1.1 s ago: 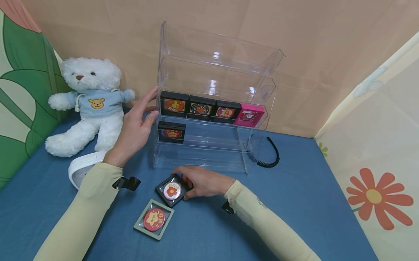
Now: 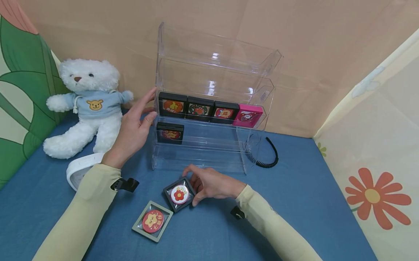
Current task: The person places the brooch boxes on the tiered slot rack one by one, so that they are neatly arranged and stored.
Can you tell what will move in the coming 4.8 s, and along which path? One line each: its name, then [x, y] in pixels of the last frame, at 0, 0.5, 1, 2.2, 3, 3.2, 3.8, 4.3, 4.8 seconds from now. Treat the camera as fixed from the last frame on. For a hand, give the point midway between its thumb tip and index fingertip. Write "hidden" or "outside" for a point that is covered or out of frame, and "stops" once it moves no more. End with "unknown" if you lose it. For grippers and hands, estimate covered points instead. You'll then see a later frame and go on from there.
black brooch box with red flower on white badge: [179, 194] [182, 196] [183, 194] [194, 165] [203, 141] [203, 136] [198, 131] [195, 133] [195, 135]
right hand: [184, 190] [187, 186] [188, 183] [203, 159] [213, 139] [213, 135] [207, 130] [204, 132] [203, 135]

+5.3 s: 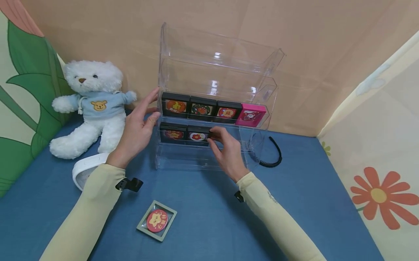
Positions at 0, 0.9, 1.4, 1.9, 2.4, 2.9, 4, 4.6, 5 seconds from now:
right hand: [206, 135] [194, 161] [186, 179] [178, 194] [173, 205] [169, 210] [161, 211] stops

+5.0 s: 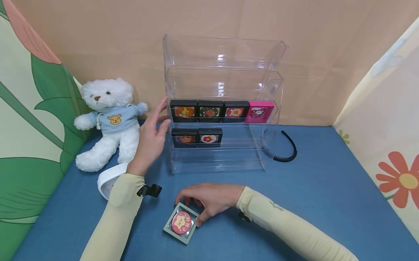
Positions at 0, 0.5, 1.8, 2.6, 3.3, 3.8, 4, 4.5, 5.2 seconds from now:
green brooch box with red badge: [181, 223] [183, 223] [190, 221] [200, 198] [217, 171] [228, 158] [231, 153] [238, 141] [237, 132]
right hand: [182, 215] [185, 215] [193, 211] [206, 190] [225, 167] [235, 156] [239, 153] [246, 142] [244, 133]

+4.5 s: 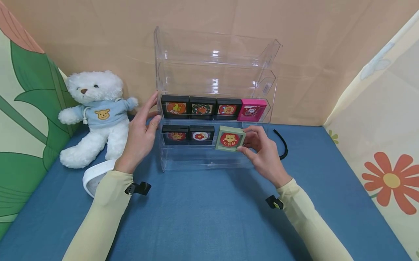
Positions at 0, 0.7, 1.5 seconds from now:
green brooch box with red badge: [230, 139] [230, 130] [226, 130]
right hand: [238, 140] [236, 131] [232, 130]

